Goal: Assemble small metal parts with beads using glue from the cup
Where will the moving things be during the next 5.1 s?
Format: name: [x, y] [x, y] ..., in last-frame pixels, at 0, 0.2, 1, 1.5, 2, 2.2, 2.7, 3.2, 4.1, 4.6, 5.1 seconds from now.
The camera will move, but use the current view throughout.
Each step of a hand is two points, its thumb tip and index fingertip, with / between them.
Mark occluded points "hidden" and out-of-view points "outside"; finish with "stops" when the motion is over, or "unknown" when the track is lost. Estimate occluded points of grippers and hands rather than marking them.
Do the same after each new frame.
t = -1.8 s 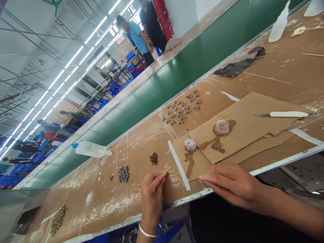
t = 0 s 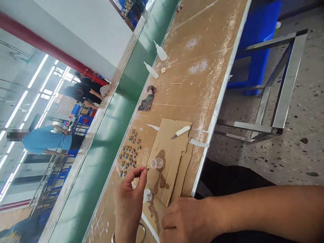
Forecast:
small blue and gold metal part: [147, 169] [152, 165] [159, 160] outside outside outside outside outside outside outside outside
left hand: [146, 171]/[145, 170] [149, 168]/[147, 168] [154, 164]/[153, 165] outside outside outside outside outside outside outside outside
right hand: [169, 242]/[172, 237] [169, 242]/[172, 238] [168, 241]/[171, 235] outside outside outside outside outside outside outside outside

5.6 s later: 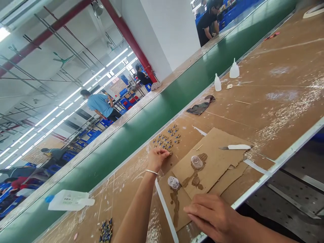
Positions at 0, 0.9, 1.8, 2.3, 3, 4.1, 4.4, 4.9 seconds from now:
small blue and gold metal part: hidden hidden hidden hidden [104, 237] [145, 230] [162, 197] [189, 159]
small brown bead: hidden [142, 214] [154, 224] stops
left hand: [168, 150]/[167, 150] [139, 218]/[142, 216] [146, 226]/[151, 225] outside [105, 236]/[103, 240] [141, 231]/[139, 228] [161, 198]/[158, 198] [193, 161]/[183, 160]
right hand: [194, 215]/[186, 215] [196, 219]/[187, 218] [196, 218]/[186, 217] [194, 221]/[183, 220] [195, 219]/[184, 220] [194, 220]/[188, 218] [197, 216]/[193, 216] [194, 214]/[200, 216]

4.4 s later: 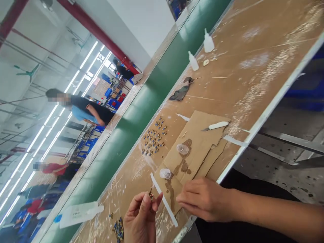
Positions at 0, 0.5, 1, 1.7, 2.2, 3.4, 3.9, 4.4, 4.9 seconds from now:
small blue and gold metal part: [151, 194] [172, 151] [182, 143] [184, 143] [147, 210] [154, 213] [155, 212] [156, 209] [164, 228]
small brown bead: [156, 214] [156, 214] [156, 214] [156, 214] [156, 214] [156, 213] [157, 212] [158, 209] [167, 228]
left hand: [148, 197]/[148, 196] [175, 153]/[167, 153] [184, 144]/[178, 146] [183, 144]/[178, 147] [147, 211]/[142, 213] [154, 215]/[152, 215] [155, 214]/[154, 215] [155, 211]/[155, 216] [163, 236]/[160, 233]
right hand: [183, 204]/[181, 203] [182, 202]/[188, 201] [181, 200]/[188, 199] [181, 199]/[187, 198] [188, 198]/[184, 200] [182, 208]/[178, 205] [182, 208]/[180, 206] [183, 207]/[181, 205] [174, 226]/[173, 227]

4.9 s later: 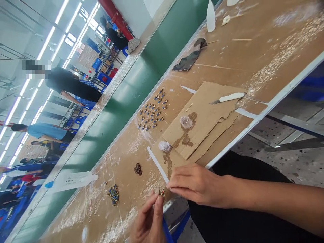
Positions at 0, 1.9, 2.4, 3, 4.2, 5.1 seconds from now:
small blue and gold metal part: [161, 192] [176, 202] [177, 201] [149, 145] hidden hidden
small brown bead: [164, 193] [179, 204] [181, 202] [151, 144] hidden hidden
left hand: [159, 199]/[156, 197] [170, 212]/[173, 209] [173, 212]/[178, 207] [148, 151]/[147, 152] [137, 182]/[140, 179] [137, 178]/[141, 177]
right hand: [174, 191]/[171, 192] [184, 200]/[177, 196] [186, 201]/[181, 199] [198, 155]/[190, 153] [196, 152]/[190, 149] [196, 151]/[190, 149]

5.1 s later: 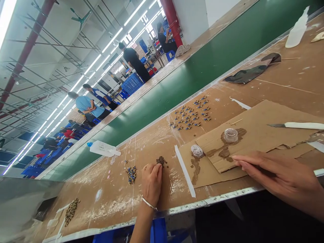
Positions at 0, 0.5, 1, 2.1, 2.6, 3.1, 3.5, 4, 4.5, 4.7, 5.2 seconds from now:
small blue and gold metal part: [126, 161] [126, 161] [126, 161] [126, 161] [124, 164] [137, 158] [226, 135] [251, 120] [265, 119] [265, 119] [268, 119]
left hand: [160, 167]/[163, 167] [174, 178]/[175, 181] [172, 182]/[176, 180] [162, 183]/[164, 181] [126, 164]/[124, 162] [137, 160]/[137, 158] [214, 142]/[208, 140] [236, 124]/[227, 126] [246, 123]/[235, 127] [246, 123]/[236, 127] [248, 124]/[238, 128]
right hand: [247, 162]/[236, 159] [245, 163]/[234, 159] [242, 162]/[234, 159] [240, 164]/[233, 161] unknown

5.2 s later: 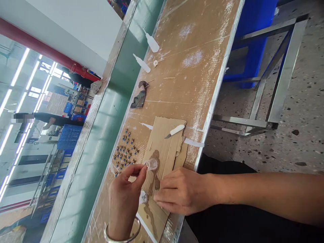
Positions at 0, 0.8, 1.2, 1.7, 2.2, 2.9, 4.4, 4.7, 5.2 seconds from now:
small blue and gold metal part: [148, 165] outside outside outside outside outside hidden outside outside
left hand: [147, 168]/[146, 172] outside outside outside outside outside outside outside outside
right hand: [159, 204]/[162, 200] [163, 227]/[157, 227] outside outside outside outside outside outside outside

